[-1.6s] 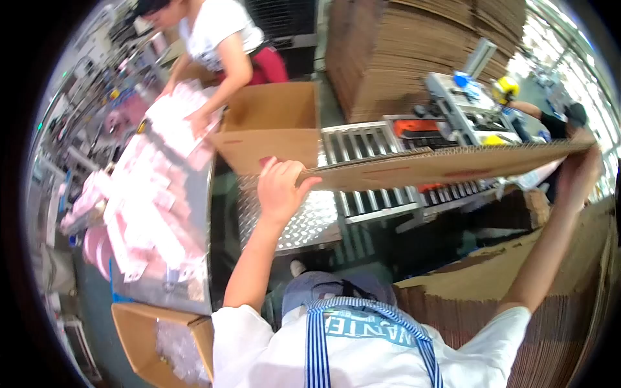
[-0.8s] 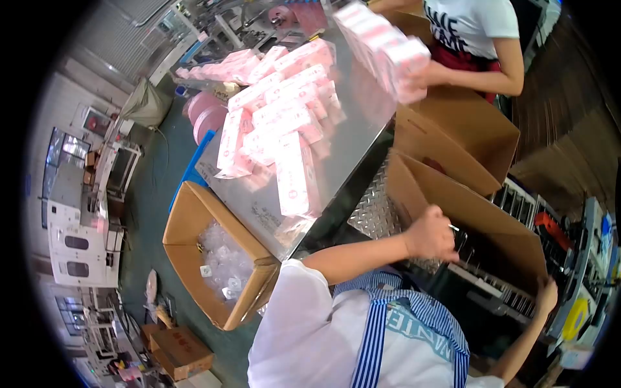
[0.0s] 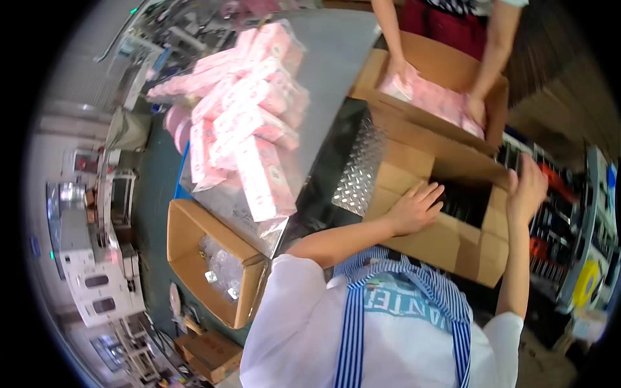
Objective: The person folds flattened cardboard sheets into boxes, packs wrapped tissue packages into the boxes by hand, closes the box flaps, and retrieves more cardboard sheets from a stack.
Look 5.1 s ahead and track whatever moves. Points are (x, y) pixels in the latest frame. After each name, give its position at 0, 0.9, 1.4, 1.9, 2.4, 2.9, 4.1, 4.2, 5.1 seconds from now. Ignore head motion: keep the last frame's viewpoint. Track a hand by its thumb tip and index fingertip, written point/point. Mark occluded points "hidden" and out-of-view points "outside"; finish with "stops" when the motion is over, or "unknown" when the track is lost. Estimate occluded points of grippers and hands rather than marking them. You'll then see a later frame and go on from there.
brown cardboard box: (441, 204) (452, 209) (426, 210) (416, 203) (402, 200) stops
row of five pink tissue packs: hidden hidden hidden hidden (246, 158) (256, 148) (255, 165) (254, 169) (414, 195)
left hand: (436, 220)/(440, 204) (385, 174)/(381, 174) (354, 195)/(347, 190) (342, 186)/(334, 185) (268, 196)/(256, 201) (243, 185)/(243, 188) (198, 172)/(215, 174) (194, 173)/(212, 177) (374, 179)/(371, 160)
right hand: (495, 184)/(501, 170) (531, 219)/(515, 217) (503, 225)/(505, 215) (479, 226)/(481, 222) (270, 203)/(260, 178) (250, 87)/(260, 79) (289, 125)/(299, 129) (293, 126)/(303, 131) (455, 169)/(456, 162)

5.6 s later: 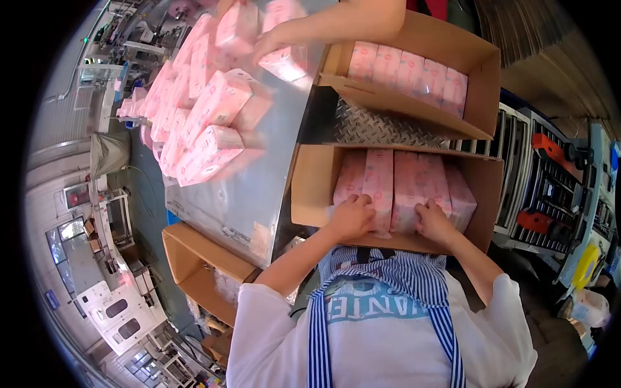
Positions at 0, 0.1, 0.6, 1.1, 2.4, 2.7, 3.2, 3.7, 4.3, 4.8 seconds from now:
row of five pink tissue packs: (405, 190) (403, 189) (399, 192) (369, 194) stops
small clear plastic packets: hidden hidden hidden hidden (209, 279) (267, 223) (328, 216) (234, 294) hidden hidden
pair of pink tissue packs: hidden hidden (208, 156) (208, 156) (208, 156) (208, 156) (208, 156) (208, 156) (207, 163) (231, 182)
left hand: (369, 221)/(370, 212) (371, 225)/(370, 216) (372, 214)/(365, 215) (357, 207)/(357, 204) (196, 273)/(197, 274) (260, 214)/(264, 214) (320, 196)/(326, 197) (236, 293)/(233, 292) (203, 183)/(189, 164) (198, 157)/(205, 164)
right hand: (416, 226)/(417, 212) (411, 231)/(412, 220) (446, 207)/(451, 196) (402, 232)/(408, 226) (267, 243)/(268, 240) (273, 228)/(270, 217) (335, 220)/(337, 210) (383, 204)/(380, 200) (389, 228)/(391, 223) (224, 190)/(240, 180)

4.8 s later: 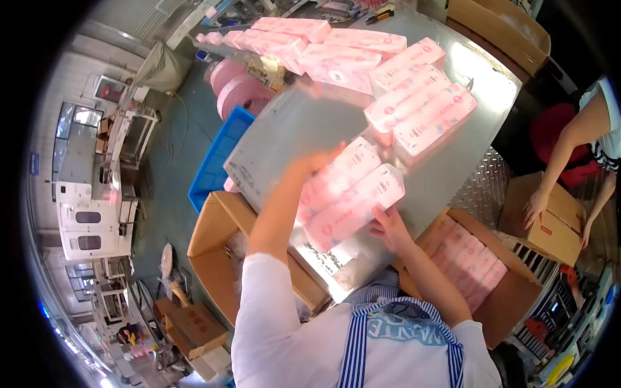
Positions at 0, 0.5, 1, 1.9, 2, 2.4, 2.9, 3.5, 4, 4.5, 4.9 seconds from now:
brown cardboard box: (471, 272) (471, 272) (471, 272) (471, 272) (471, 272) (471, 272) (471, 272) (471, 272) (471, 272) (471, 272) (477, 284)
pair of pink tissue packs: (349, 194) (442, 223) (442, 256) (438, 259) (438, 259) (438, 259) (438, 259) (438, 259) (438, 259) (438, 259) (456, 267)
row of three pink tissue packs: (419, 99) (419, 99) (419, 99) (404, 122) (399, 121) (376, 167) (403, 203) (506, 318) (509, 319) (498, 304) (500, 302)
pink tissue pack: hidden hidden hidden (309, 62) (309, 62) (309, 62) (309, 62) (309, 62) (309, 62) (441, 178) (387, 182)
left hand: (343, 147)/(335, 158) (403, 257)/(404, 205) (446, 251)/(447, 239) (392, 101)/(366, 82) (390, 104)/(367, 86) (352, 151)/(352, 153) (328, 191)/(339, 185) (485, 277)/(479, 282) (502, 264)/(501, 246) (478, 224)/(497, 209) (420, 191)/(421, 169)
right hand: (373, 209)/(379, 203) (445, 274)/(465, 241) (462, 265)/(462, 263) (446, 133)/(444, 131) (453, 128)/(443, 131) (449, 167)/(432, 169) (471, 219)/(466, 211) (523, 323)/(520, 315) (509, 292)/(518, 281) (493, 299)/(499, 287) (515, 316)/(519, 308)

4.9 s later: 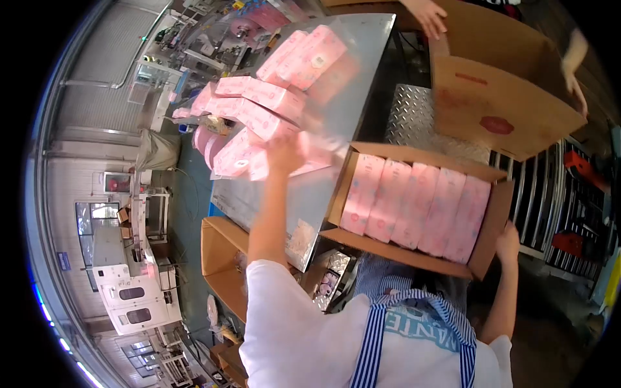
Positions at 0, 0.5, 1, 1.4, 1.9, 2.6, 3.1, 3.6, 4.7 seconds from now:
brown cardboard box: (417, 209) (477, 204) (484, 200) (485, 203) (547, 191) (583, 197) (592, 209) (592, 209) hidden
pair of pink tissue packs: (375, 198) (432, 193) hidden hidden hidden hidden hidden hidden hidden
row of three pink tissue packs: (442, 213) (483, 203) (492, 183) hidden hidden hidden hidden hidden hidden
pink tissue pack: (291, 157) (273, 169) (273, 169) (273, 169) (273, 169) (273, 169) hidden hidden hidden
left hand: (298, 149)/(295, 135) (408, 211)/(419, 190) (440, 207)/(450, 187) (442, 199)/(430, 179) (516, 181)/(505, 174) (565, 191)/(558, 180) (438, 218)/(435, 219) (482, 226)/(477, 226) (468, 261)/(465, 262)
right hand: (498, 230)/(501, 218) (506, 220)/(519, 211) (500, 218)/(504, 201) (503, 219)/(515, 201) (586, 183)/(591, 185) (566, 209)/(579, 201) (594, 285)/(603, 280) unknown

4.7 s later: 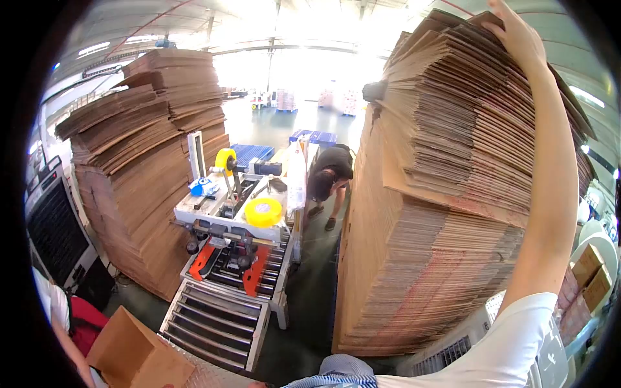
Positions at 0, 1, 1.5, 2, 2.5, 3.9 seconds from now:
brown cardboard box: (505, 27) (463, 29) (198, 362) outside outside outside
left hand: (263, 379)/(266, 381) (214, 322)/(204, 311) outside outside outside outside

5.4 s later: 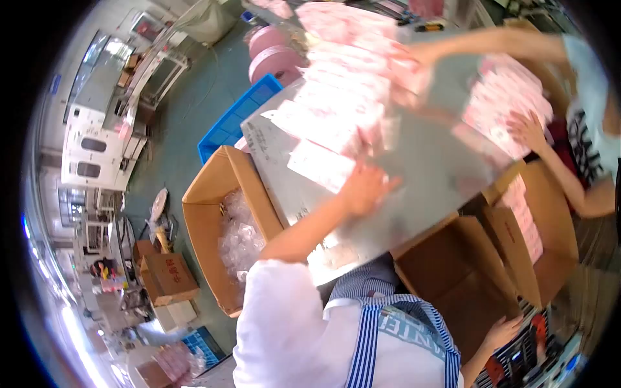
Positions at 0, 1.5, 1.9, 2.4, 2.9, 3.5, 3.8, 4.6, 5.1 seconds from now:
row of five pink tissue packs: (335, 124) (348, 184) (348, 191) (351, 177) (367, 177) (442, 283) (479, 309) (463, 289) (432, 301)
left hand: (375, 201)/(393, 177) (346, 164)/(348, 145) (306, 225)/(275, 212) (318, 185)/(284, 161) (289, 169)/(303, 176) (394, 202)/(394, 197) (461, 246)/(456, 250) (419, 288)/(429, 273) (412, 265)/(417, 257)
right hand: (508, 318)/(525, 314) (416, 196)/(432, 168) (426, 194)/(438, 169) (424, 197)/(444, 176) (443, 177)/(436, 182) (516, 294)/(502, 292) (507, 322)/(504, 323) (447, 316)/(465, 312) (413, 313)/(415, 312)

